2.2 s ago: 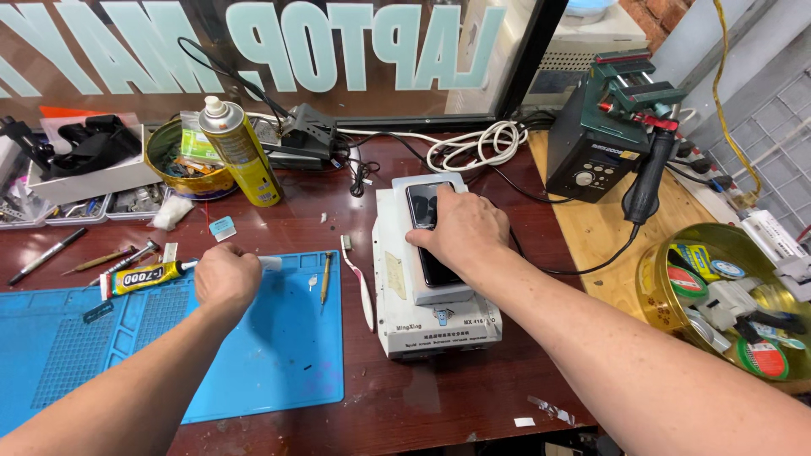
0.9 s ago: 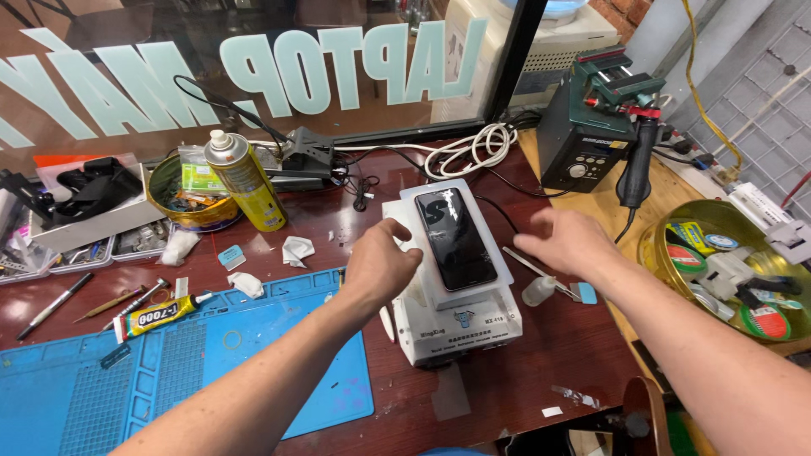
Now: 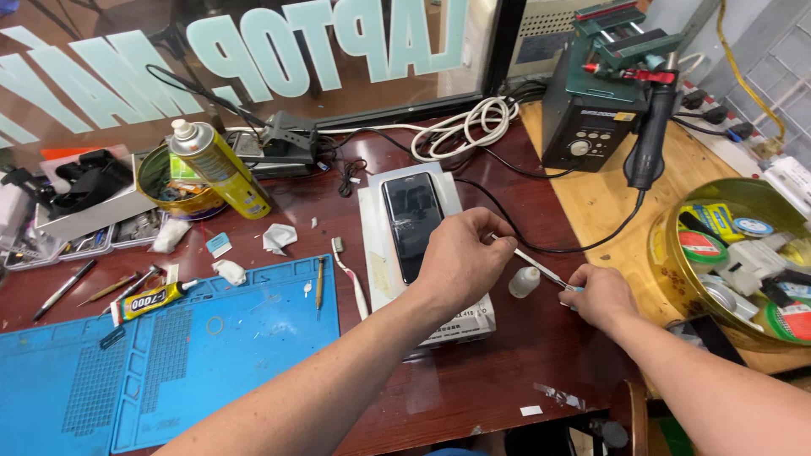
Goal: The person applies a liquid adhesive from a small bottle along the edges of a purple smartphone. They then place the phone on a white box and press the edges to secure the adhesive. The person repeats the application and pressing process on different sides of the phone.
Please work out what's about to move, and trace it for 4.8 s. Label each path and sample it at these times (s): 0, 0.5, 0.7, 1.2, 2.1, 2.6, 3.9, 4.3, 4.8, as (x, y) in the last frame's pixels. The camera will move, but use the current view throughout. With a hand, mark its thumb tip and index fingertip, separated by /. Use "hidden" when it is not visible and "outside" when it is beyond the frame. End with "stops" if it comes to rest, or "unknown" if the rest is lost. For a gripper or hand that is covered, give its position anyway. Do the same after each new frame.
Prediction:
metal tweezers: (532, 262) (549, 248) (580, 197) (249, 206) (222, 302) (201, 326) stops
small blue pry card: (573, 290) (602, 295) (649, 267) (327, 264) (177, 333) stops
left hand: (509, 240)/(505, 239) (525, 253)/(524, 256) (532, 217)/(526, 219) (275, 200)/(286, 208) (235, 321)/(242, 311) (214, 291)/(214, 277) (392, 279)/(377, 227) (391, 286)/(381, 230) (386, 291)/(377, 227)
right hand: (562, 296)/(572, 288) (588, 275)/(586, 280) (628, 240)/(623, 245) (341, 236)/(344, 236) (277, 254)/(284, 247) (362, 185)/(375, 158) (380, 241)/(410, 199) (382, 248)/(412, 197) (383, 238)/(415, 192)

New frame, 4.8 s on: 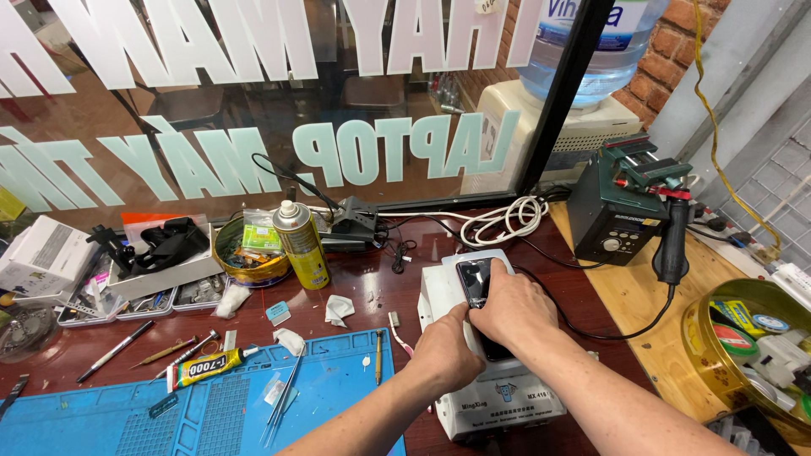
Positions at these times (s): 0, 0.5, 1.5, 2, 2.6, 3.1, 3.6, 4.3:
right hand: (474, 312)/(499, 273) (477, 323)/(503, 284) (472, 323)/(493, 291) (474, 325)/(495, 289) (472, 325)/(494, 289) (473, 327)/(491, 292) (472, 326)/(493, 287) (471, 322)/(492, 286)

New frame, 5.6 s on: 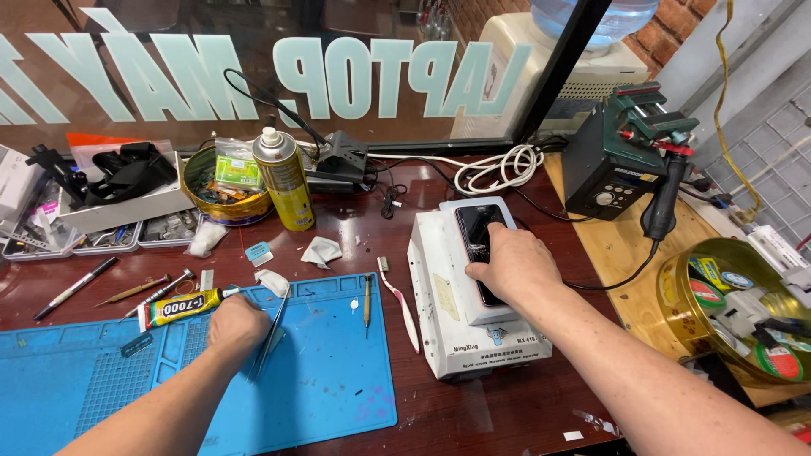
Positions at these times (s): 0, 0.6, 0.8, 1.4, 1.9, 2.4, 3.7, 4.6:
purple smartphone: (483, 251) (484, 252) (500, 259) (503, 247) (480, 248) (518, 213) (528, 224) (527, 227)
left hand: (256, 319)/(254, 314) (403, 233)/(395, 229) (478, 233)/(468, 230) (537, 257)/(487, 214) (495, 223)/(469, 214) (510, 219)/(510, 197) (519, 174)/(522, 190) (522, 179)/(521, 198)
right hand: (470, 272)/(493, 250) (471, 272)/(497, 238) (510, 228)/(517, 207) (567, 263)/(558, 254) (565, 252)/(553, 251) (561, 197)/(551, 198) (563, 175)/(565, 174) (554, 178)/(559, 178)

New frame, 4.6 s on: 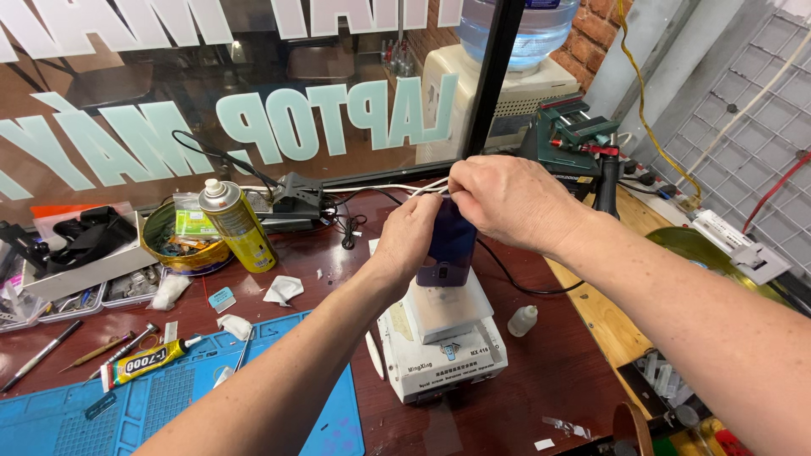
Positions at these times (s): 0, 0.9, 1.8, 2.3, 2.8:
purple smartphone: (449, 243) (469, 219) (463, 251) (454, 251) (450, 249)
left hand: (436, 199)/(446, 215) (493, 227)/(460, 202) (468, 252)/(474, 209) (458, 243)/(463, 206) (458, 241)/(461, 206)
right hand: (460, 194)/(466, 193) (482, 203)/(472, 201) (488, 234)/(485, 230) (475, 226)/(475, 222) (469, 224)/(471, 220)

